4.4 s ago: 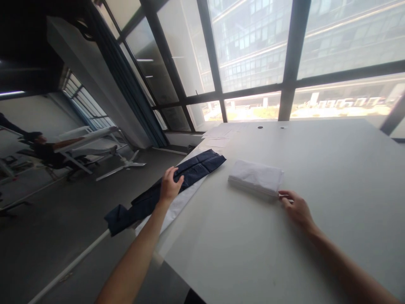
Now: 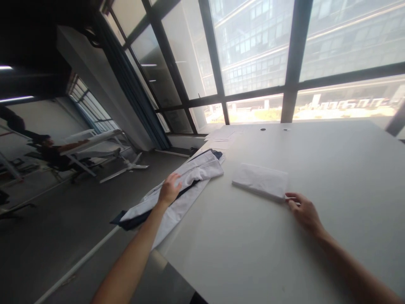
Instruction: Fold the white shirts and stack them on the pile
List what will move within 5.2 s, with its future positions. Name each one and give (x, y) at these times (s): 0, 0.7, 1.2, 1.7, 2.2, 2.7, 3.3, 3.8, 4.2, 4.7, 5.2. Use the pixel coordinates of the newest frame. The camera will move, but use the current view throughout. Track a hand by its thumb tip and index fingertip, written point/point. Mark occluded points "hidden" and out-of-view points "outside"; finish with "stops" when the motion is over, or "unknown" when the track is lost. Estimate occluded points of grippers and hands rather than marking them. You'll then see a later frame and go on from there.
white long-sleeved shirt: (260, 181) (260, 181) (260, 181) (282, 180) (321, 212) (320, 211) (326, 222) (236, 192) (236, 200) (207, 189) (184, 180)
left hand: (180, 182)/(181, 176) (199, 149)/(200, 153) (220, 162)/(215, 157) (268, 186)/(267, 175) (300, 226)/(302, 206) (288, 224)/(293, 209) (279, 196)/(277, 201) (210, 172)/(207, 171) (222, 186)/(222, 180) unknown
right hand: (290, 200)/(285, 195) (288, 199)/(282, 195) (288, 199)/(283, 195) (308, 191)/(301, 185) (331, 214)/(319, 202) (341, 216)/(330, 205) (377, 206)/(362, 200) (372, 207)/(361, 202) (368, 211)/(360, 204) (364, 212)/(357, 206) (362, 212)/(354, 207)

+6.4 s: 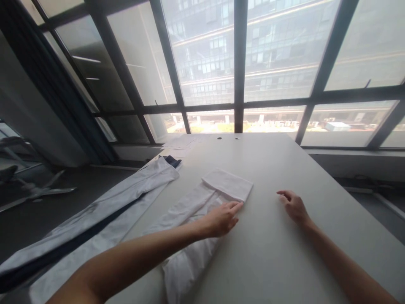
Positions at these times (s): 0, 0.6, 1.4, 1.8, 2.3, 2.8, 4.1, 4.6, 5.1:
white long-sleeved shirt: (202, 215) (220, 231) (229, 224) (229, 226) (228, 224) (235, 225) (243, 225) (247, 228) (245, 227)
right hand: (281, 195)/(277, 193) (260, 208)/(256, 210) (258, 177)/(257, 172) (241, 175)/(239, 170) (244, 174)/(246, 169) (248, 197)/(250, 187) (243, 188)/(242, 186) (261, 178)/(263, 170) (260, 191)/(253, 188)

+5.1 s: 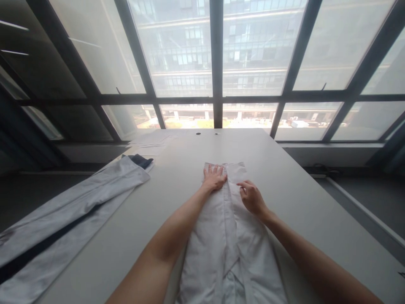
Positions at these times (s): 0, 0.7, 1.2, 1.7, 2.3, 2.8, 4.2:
white long-sleeved shirt: (228, 228) (228, 226) (229, 233) (229, 214) (228, 209) (238, 207) (239, 207)
left hand: (227, 175)/(223, 168) (221, 166)/(224, 164) (220, 223)/(222, 208) (223, 199)/(222, 187) (227, 199)/(228, 188) stops
right hand: (241, 189)/(235, 185) (247, 186)/(244, 176) (251, 184)/(247, 178) (248, 188)/(243, 185) (229, 200)/(225, 190) (264, 173)/(259, 179) unknown

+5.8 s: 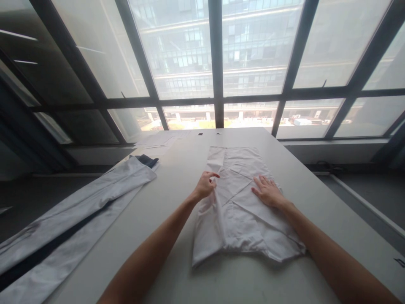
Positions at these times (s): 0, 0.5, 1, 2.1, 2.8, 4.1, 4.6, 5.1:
white long-sleeved shirt: (239, 201) (229, 201) stops
left hand: (212, 184)/(219, 177) (185, 183)/(185, 180) (203, 181)/(202, 175) (203, 181)/(201, 175) unknown
right hand: (252, 188)/(254, 178) (252, 188)/(254, 178) (252, 188)/(254, 178) (253, 188)/(254, 178) (253, 185)/(253, 174) (239, 191)/(233, 195) (246, 191)/(242, 190) (245, 193)/(241, 193)

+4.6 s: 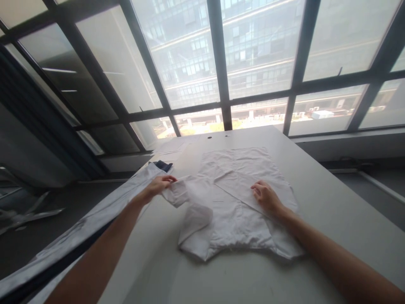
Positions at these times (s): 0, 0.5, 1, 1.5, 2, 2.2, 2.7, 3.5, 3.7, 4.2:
right hand: (255, 191)/(250, 190) (254, 193)/(250, 193) (254, 193)/(250, 192) (254, 193)/(250, 192) (249, 196)/(249, 194) (250, 194)/(249, 195) (253, 191)/(251, 193) (226, 179)/(227, 186) (219, 178)/(223, 187) (315, 162)/(310, 164)

